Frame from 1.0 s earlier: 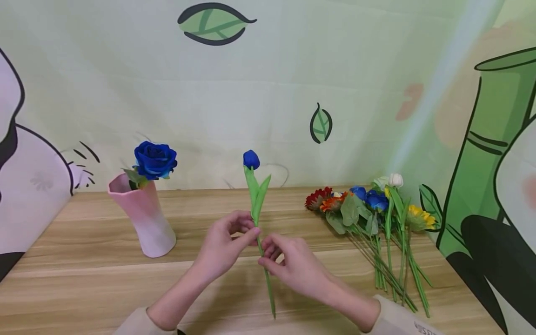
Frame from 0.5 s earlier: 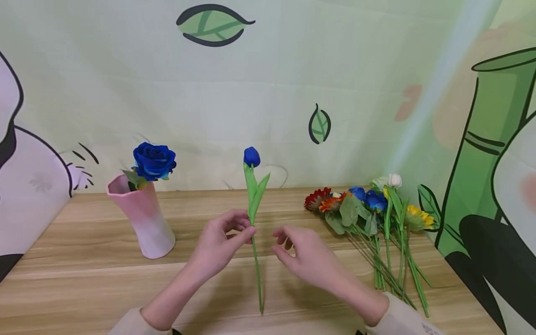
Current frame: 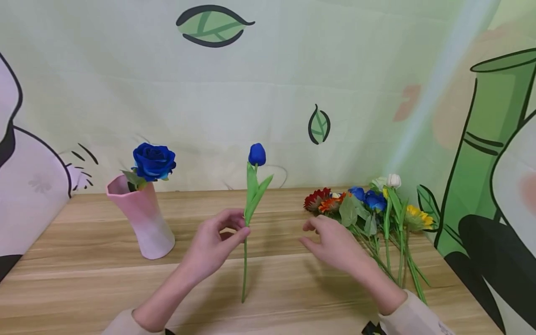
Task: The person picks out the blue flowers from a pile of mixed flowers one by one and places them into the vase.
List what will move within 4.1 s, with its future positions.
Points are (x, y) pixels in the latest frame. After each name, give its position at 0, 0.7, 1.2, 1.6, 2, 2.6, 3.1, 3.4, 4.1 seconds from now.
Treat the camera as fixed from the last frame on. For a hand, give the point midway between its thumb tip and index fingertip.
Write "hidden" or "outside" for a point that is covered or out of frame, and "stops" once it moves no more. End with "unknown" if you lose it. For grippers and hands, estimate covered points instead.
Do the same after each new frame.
blue tulip: (250, 207) (251, 202) (254, 206) (253, 208) (253, 211) (247, 211) (234, 192) (218, 173) (183, 159)
left hand: (249, 218) (242, 217) (238, 214) (237, 210) (235, 209) (230, 205) (216, 189) (202, 177) (176, 169)
right hand: (296, 230) (304, 236) stops

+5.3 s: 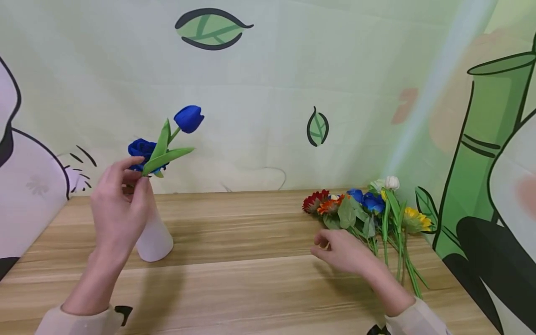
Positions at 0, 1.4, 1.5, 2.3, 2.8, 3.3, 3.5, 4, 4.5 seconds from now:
blue tulip: (156, 159) (149, 167) (147, 169) (142, 172) (145, 174) (150, 171) stops
left hand: (151, 170) (149, 180) (148, 182) (145, 177) (148, 186) (151, 187) (153, 188) (157, 191) (159, 189)

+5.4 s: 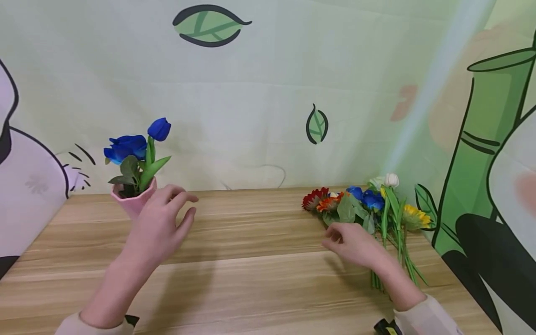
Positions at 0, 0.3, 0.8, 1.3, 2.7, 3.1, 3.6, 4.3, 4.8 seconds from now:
left hand: (198, 203) (207, 214) (209, 225) (208, 227) (207, 230) stops
right hand: (315, 234) (319, 234) (327, 231) (351, 221) unknown

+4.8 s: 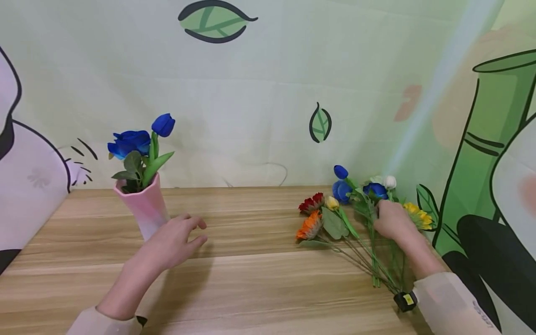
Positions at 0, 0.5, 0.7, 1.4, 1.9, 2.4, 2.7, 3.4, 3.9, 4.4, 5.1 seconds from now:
light blue rose with pale leaves: (368, 217) (367, 215) (366, 214) (366, 207) (366, 194) (355, 190) (345, 190) (319, 196) (300, 201) (284, 208) (268, 214)
left hand: (210, 229) (209, 229) (209, 229) (211, 230) (211, 230) (213, 232) (216, 233) (226, 231) (233, 233) (246, 238) (265, 239)
right hand: (369, 216) (369, 216) (368, 215) (365, 209) (361, 200) (348, 199) (340, 199) (317, 208) (299, 217) (284, 224) (268, 231)

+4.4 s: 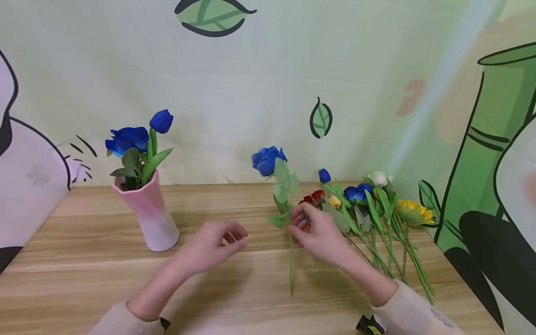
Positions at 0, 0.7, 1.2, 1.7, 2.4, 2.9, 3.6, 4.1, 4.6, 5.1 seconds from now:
light blue rose with pale leaves: (284, 205) (267, 211) (265, 211) (263, 207) (258, 203) (257, 199) (251, 186) stops
left hand: (246, 235) (265, 236) (266, 236) (263, 235) (255, 229) (249, 224) (235, 211) (226, 203) (221, 197) (217, 192)
right hand: (284, 221) (268, 228) (264, 227) (262, 226) (264, 227) (281, 226) (299, 228) (303, 228) (303, 227) (307, 231)

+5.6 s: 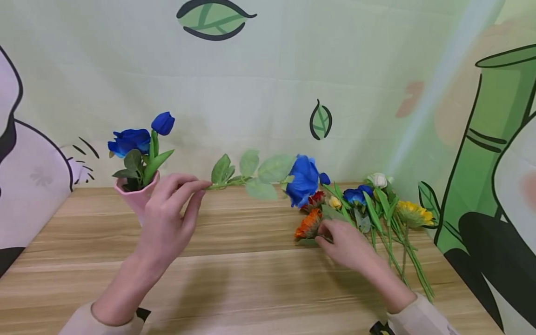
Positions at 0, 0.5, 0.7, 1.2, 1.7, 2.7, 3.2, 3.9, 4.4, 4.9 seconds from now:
light blue rose with pale leaves: (244, 180) (239, 177) (235, 174) (216, 156) (191, 142) (175, 149) (167, 149) (158, 151) (157, 150) (155, 162)
left hand: (209, 186) (203, 181) (199, 179) (186, 171) (169, 168) (161, 175) (155, 176) (154, 178) (152, 166) (155, 177)

